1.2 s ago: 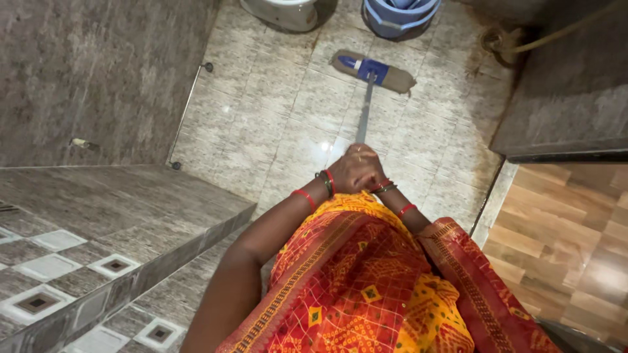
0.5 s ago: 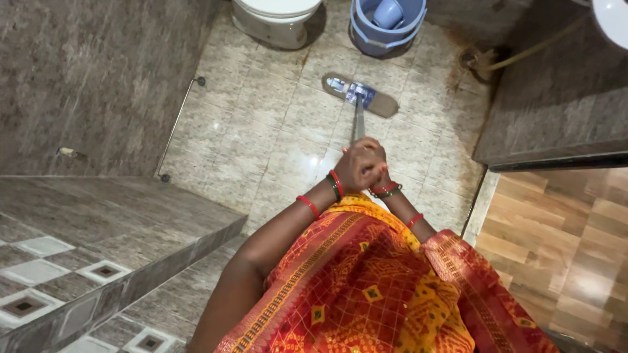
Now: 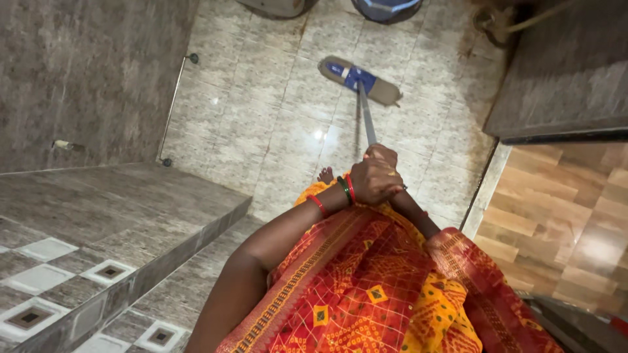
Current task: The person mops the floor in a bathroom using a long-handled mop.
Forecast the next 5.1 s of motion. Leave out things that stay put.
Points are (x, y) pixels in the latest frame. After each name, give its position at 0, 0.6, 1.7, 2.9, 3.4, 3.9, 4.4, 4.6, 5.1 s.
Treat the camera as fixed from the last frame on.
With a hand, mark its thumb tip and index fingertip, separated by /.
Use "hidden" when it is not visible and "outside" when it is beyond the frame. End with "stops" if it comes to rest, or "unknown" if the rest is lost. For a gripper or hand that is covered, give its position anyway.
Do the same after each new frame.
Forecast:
long-handled flat mop with blue and gray head: (362, 90) (373, 57) (377, 57) (376, 83) (384, 62) (376, 101) (387, 49) (388, 52) (369, 111)
left hand: (403, 186)/(394, 189) (393, 141)/(380, 146) (374, 135)/(371, 137) (399, 172)/(397, 169) (393, 164)/(382, 167) (389, 187)/(384, 187) (373, 166)/(378, 153) (372, 166)/(378, 152) (386, 185)/(389, 177)
right hand: (363, 181)/(367, 179) (355, 141)/(360, 139) (350, 135)/(352, 131) (363, 149)/(364, 144) (374, 133)/(365, 129) (376, 185)/(368, 175) (358, 149)/(354, 143) (357, 145)/(356, 140) (368, 178)/(363, 179)

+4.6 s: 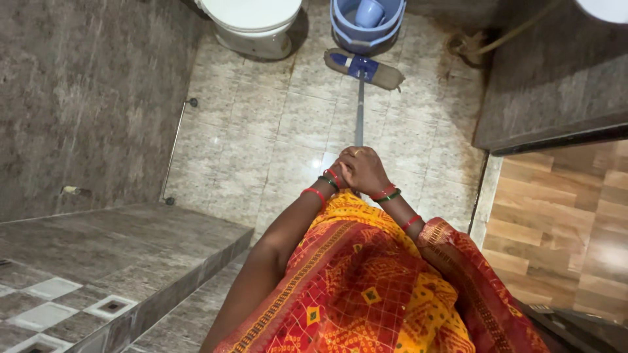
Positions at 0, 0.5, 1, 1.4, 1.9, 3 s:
long-handled flat mop with blue and gray head: (362, 80) (348, 133) (349, 100) (353, 86) (341, 129) (335, 99)
left hand: (362, 186)/(366, 172) (375, 201)/(378, 193) (371, 188)/(375, 180) (364, 183)/(368, 174) (379, 192)/(381, 184) (360, 180)/(366, 172)
right hand: (342, 165)/(341, 160) (349, 192)/(346, 193) (349, 182)/(347, 180) (346, 174)/(341, 172) (359, 181)/(350, 182) (340, 174)/(336, 173)

